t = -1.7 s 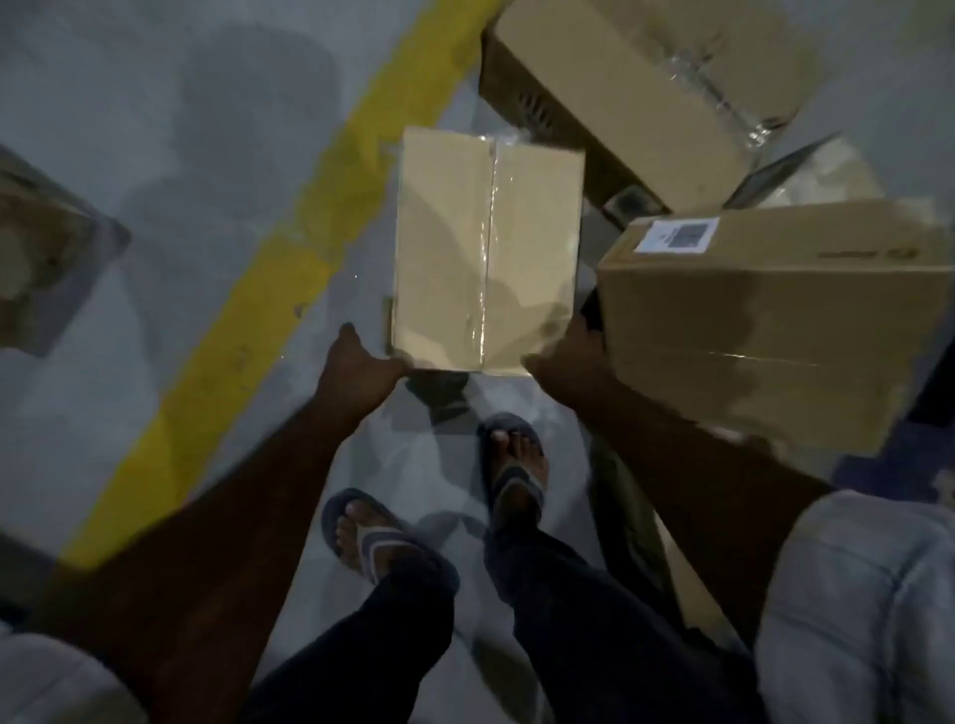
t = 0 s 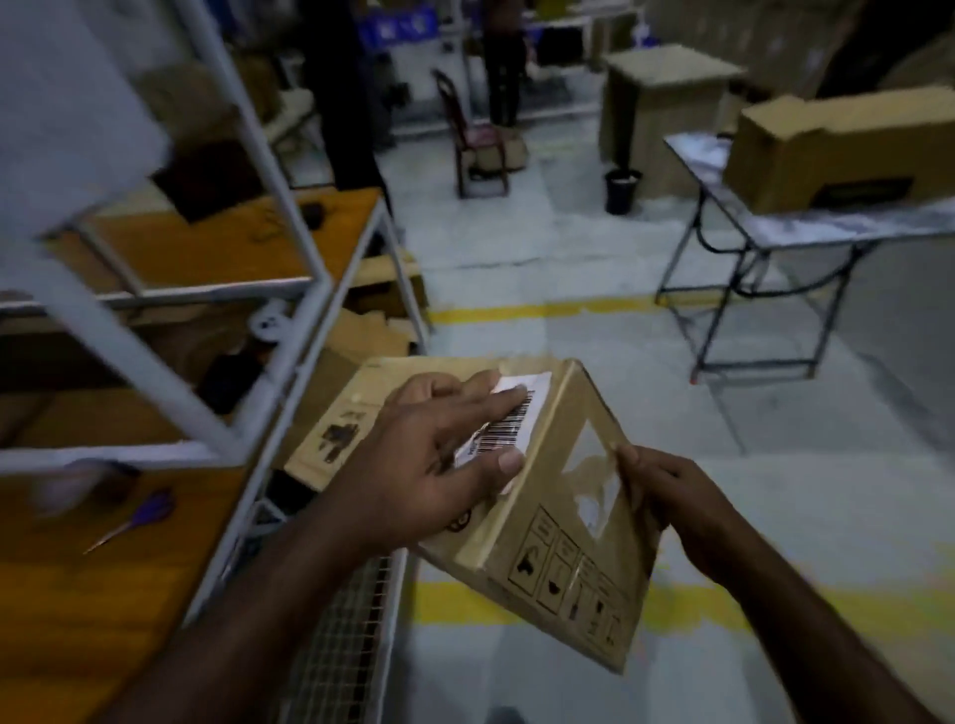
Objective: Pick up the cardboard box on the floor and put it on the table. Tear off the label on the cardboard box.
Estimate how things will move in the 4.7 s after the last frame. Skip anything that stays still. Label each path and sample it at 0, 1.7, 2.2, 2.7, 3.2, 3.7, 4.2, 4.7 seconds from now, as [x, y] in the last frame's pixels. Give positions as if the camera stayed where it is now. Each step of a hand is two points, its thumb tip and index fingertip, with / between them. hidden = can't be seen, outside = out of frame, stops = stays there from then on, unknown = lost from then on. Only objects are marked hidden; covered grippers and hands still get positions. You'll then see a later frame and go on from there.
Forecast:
cardboard box: [500, 493] outside outside stops
white barcode label: [504, 418] outside outside outside outside outside outside outside
left hand: [517, 451]/[528, 380] outside outside outside outside outside outside outside
right hand: [620, 453]/[599, 482] outside outside outside outside outside outside outside

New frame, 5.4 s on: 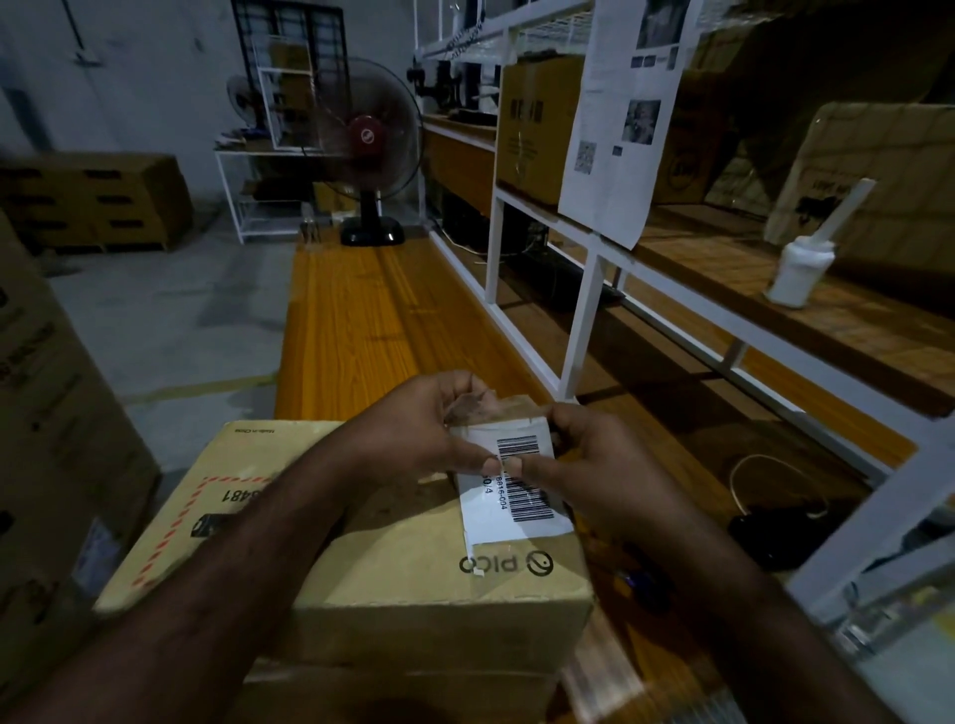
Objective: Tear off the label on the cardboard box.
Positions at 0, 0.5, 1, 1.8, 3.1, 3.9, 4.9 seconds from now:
white barcode label: [510, 484] [505, 492] [508, 505] [497, 541] [494, 503] [418, 409] [366, 369]
left hand: [495, 469]/[495, 417] [482, 492]/[492, 462] [480, 493]/[494, 486] [464, 513]/[486, 503] [486, 502]/[484, 500] [387, 422]/[393, 422] [347, 397]/[363, 395]
right hand: [505, 460]/[505, 432] [519, 476]/[514, 469] [525, 488]/[525, 474] [531, 536]/[528, 513] [527, 506]/[528, 502] [505, 487]/[503, 460] [484, 516]/[467, 511]

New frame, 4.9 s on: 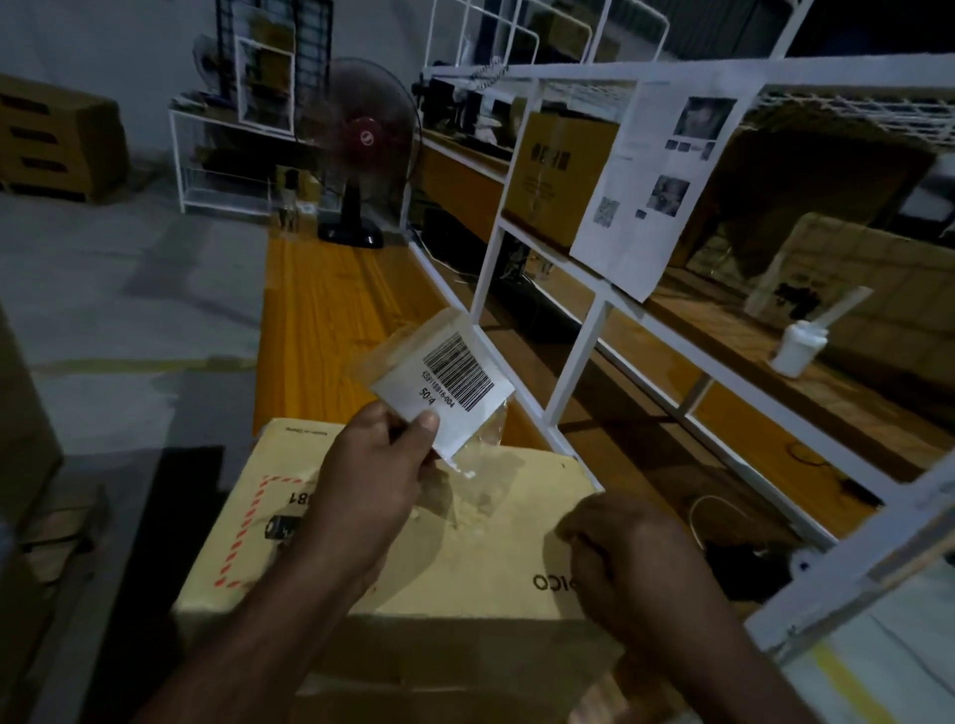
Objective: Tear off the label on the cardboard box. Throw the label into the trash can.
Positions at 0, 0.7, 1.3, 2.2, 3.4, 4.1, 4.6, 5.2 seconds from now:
cardboard box: [403, 575] [403, 575] [403, 575] [403, 575] [412, 362] [408, 336] [412, 348] hidden
white barcode label: [443, 384] [450, 390] [465, 390] [469, 388] [344, 297] [349, 323] [221, 506] hidden
left hand: [426, 408]/[440, 409] [433, 412]/[442, 416] [446, 408]/[449, 415] [454, 411]/[457, 418] [326, 309]/[318, 321] [339, 333]/[332, 338] [192, 530]/[180, 541] unknown
right hand: [553, 536]/[530, 530] [551, 530]/[569, 534] [557, 575]/[580, 580] [512, 496]/[518, 443] [469, 393]/[516, 318] [451, 366]/[461, 346] [228, 458]/[214, 452] unknown

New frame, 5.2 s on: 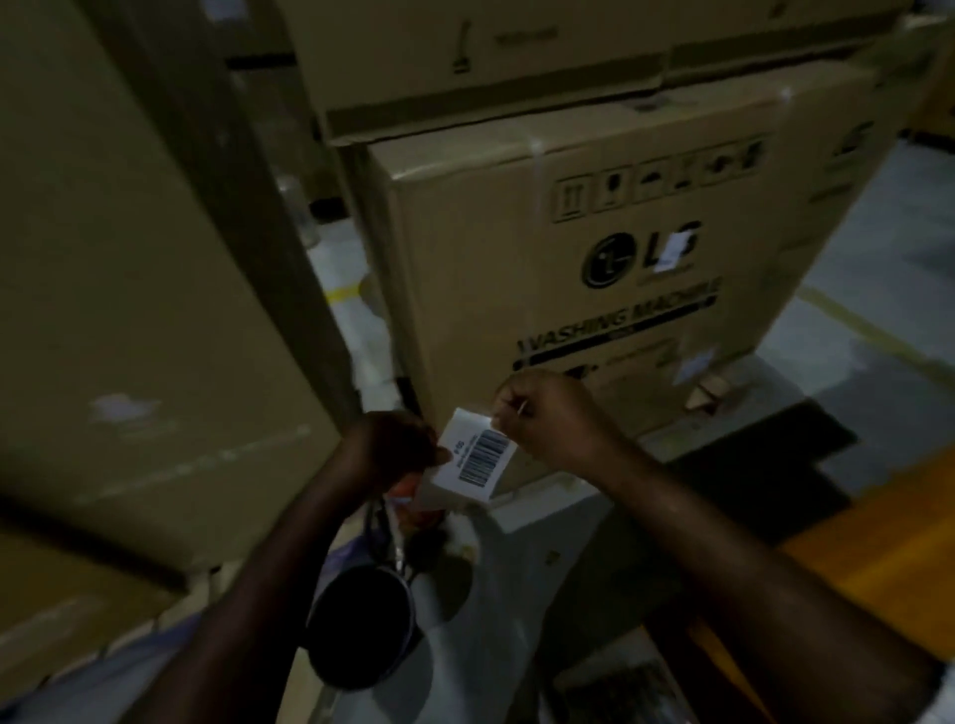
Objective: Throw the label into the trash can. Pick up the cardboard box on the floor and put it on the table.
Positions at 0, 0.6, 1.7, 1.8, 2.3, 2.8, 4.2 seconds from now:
white barcode label: [472, 455] [302, 540] [324, 624] [321, 622] hidden hidden hidden
cardboard box: hidden outside outside outside outside outside [478, 466]
left hand: [447, 452]/[436, 455] [293, 543]/[285, 549] [312, 648]/[312, 662] [287, 660]/[289, 680] outside outside [252, 442]/[304, 442]
right hand: [501, 417]/[501, 424] [330, 522]/[325, 526] [332, 637]/[339, 643] [300, 654]/[313, 658] outside outside [629, 628]/[708, 553]

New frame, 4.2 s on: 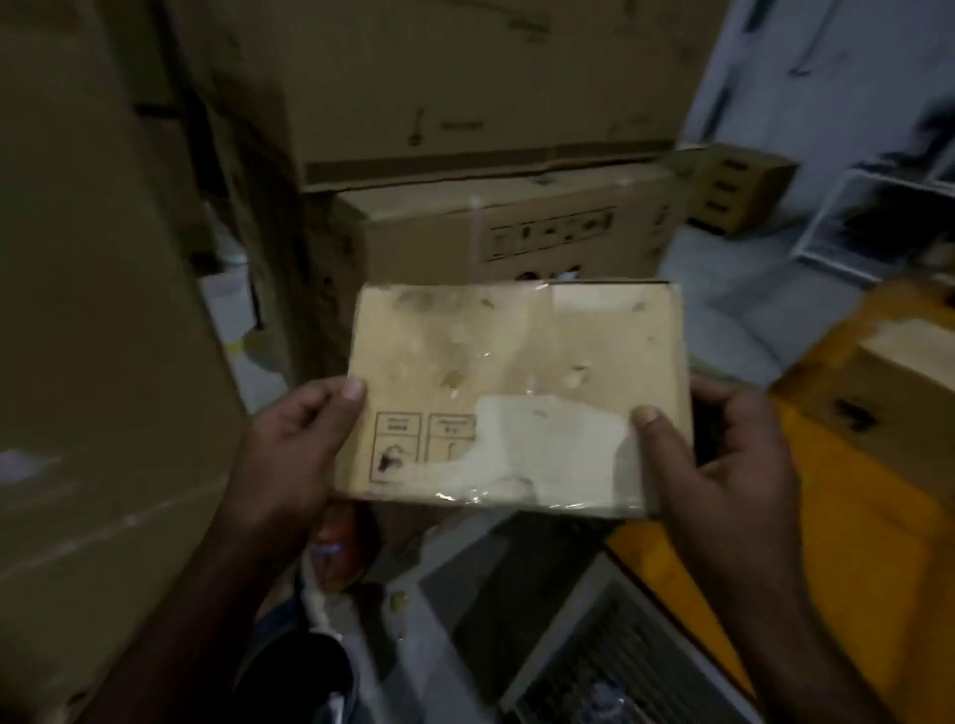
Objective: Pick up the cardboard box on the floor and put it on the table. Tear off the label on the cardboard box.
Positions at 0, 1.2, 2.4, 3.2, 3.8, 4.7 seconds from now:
cardboard box: [510, 397] outside outside outside outside outside
white barcode label: hidden [874, 485] [874, 485] [874, 485] [899, 491] [896, 494]
left hand: [365, 384]/[382, 395] outside outside outside outside outside
right hand: [648, 412]/[671, 377] outside outside outside outside outside

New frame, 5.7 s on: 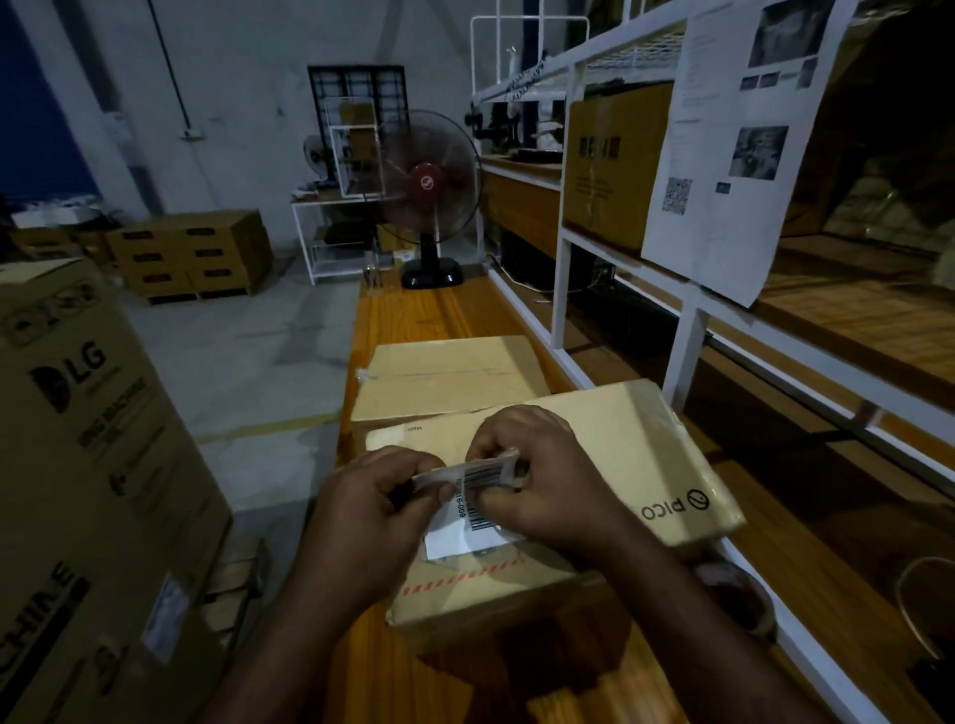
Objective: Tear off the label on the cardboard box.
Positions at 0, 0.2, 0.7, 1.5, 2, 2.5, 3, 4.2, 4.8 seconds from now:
cardboard box: [552, 515] [552, 515] [552, 515] [552, 515] [552, 515] [552, 515] [552, 515] [552, 515] [521, 492]
white barcode label: [470, 508] [467, 498] [460, 469] [415, 381] [408, 351] [391, 354] [392, 357] [389, 357] [383, 341]
left hand: [442, 487]/[449, 485] [435, 479]/[449, 465] [441, 474]/[435, 462] [411, 405]/[399, 391] [407, 374]/[376, 353] [388, 376]/[361, 366] [385, 379]/[361, 367] [386, 381]/[366, 368] [385, 362]/[374, 346]
right hand: [473, 491]/[473, 465] [467, 492]/[467, 467] [463, 473]/[460, 460] [469, 441]/[470, 447] [431, 437]/[458, 431] [433, 462]/[466, 452] [428, 452]/[460, 445] [395, 454]/[402, 465] [596, 404]/[615, 372]

